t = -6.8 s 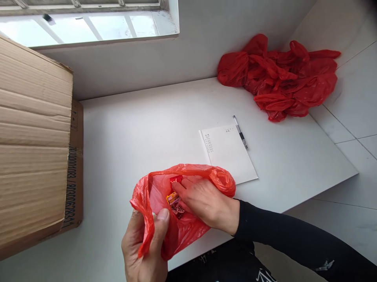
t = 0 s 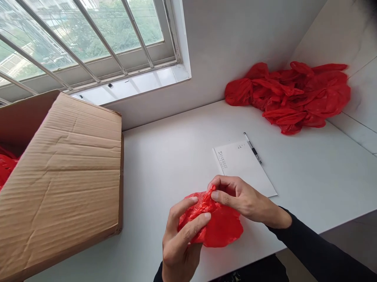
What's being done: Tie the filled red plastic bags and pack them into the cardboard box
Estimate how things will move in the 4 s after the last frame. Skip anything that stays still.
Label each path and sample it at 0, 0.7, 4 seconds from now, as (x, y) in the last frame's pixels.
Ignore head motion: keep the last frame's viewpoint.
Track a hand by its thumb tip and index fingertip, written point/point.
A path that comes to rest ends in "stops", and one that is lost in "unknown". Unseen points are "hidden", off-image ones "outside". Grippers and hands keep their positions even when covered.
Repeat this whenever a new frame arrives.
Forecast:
filled red plastic bag: (212, 219) (212, 213) outside
left hand: (195, 224)/(209, 219) (202, 230)/(196, 205) outside
right hand: (211, 194)/(211, 199) (219, 194)/(208, 187) unknown

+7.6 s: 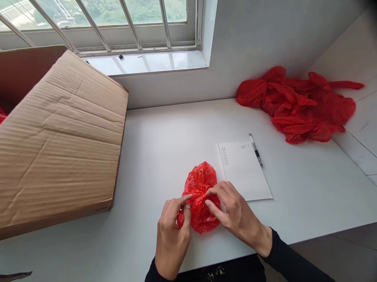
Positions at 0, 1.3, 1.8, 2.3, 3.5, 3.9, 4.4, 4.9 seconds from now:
filled red plastic bag: (201, 197) (203, 196) (199, 197) (195, 205) (205, 201) (206, 202) (205, 202) (205, 198)
left hand: (189, 206)/(192, 195) (203, 205)/(206, 208) (197, 211)/(199, 216) (190, 212)/(196, 206) (202, 210)/(205, 216) (202, 214)/(205, 220) (202, 213)/(203, 220) (202, 213)/(207, 214)
right hand: (211, 202)/(207, 199) (210, 205)/(210, 207) unknown

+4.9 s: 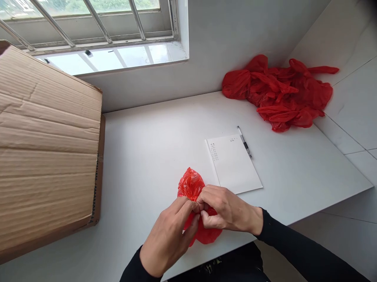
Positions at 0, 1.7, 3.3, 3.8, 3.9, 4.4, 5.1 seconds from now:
filled red plastic bag: (196, 200) (189, 178) hidden hidden hidden (199, 213) (200, 215)
right hand: (207, 213)/(207, 213) (194, 205)/(196, 201) unknown

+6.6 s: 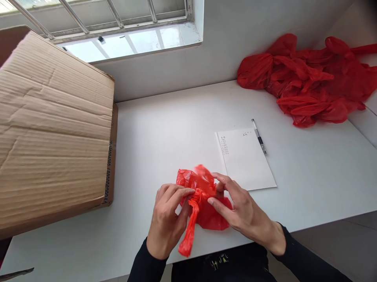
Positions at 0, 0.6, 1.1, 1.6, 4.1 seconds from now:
filled red plastic bag: (201, 199) (199, 198) (198, 196) (181, 200) (192, 215)
left hand: (188, 197)/(195, 194) (178, 195)/(179, 194) (166, 193)/(160, 194) (162, 204)/(160, 212) unknown
right hand: (213, 200)/(208, 178) (223, 187)/(221, 188) (238, 186)/(237, 188) (211, 215)/(190, 217) (213, 214)/(193, 204)

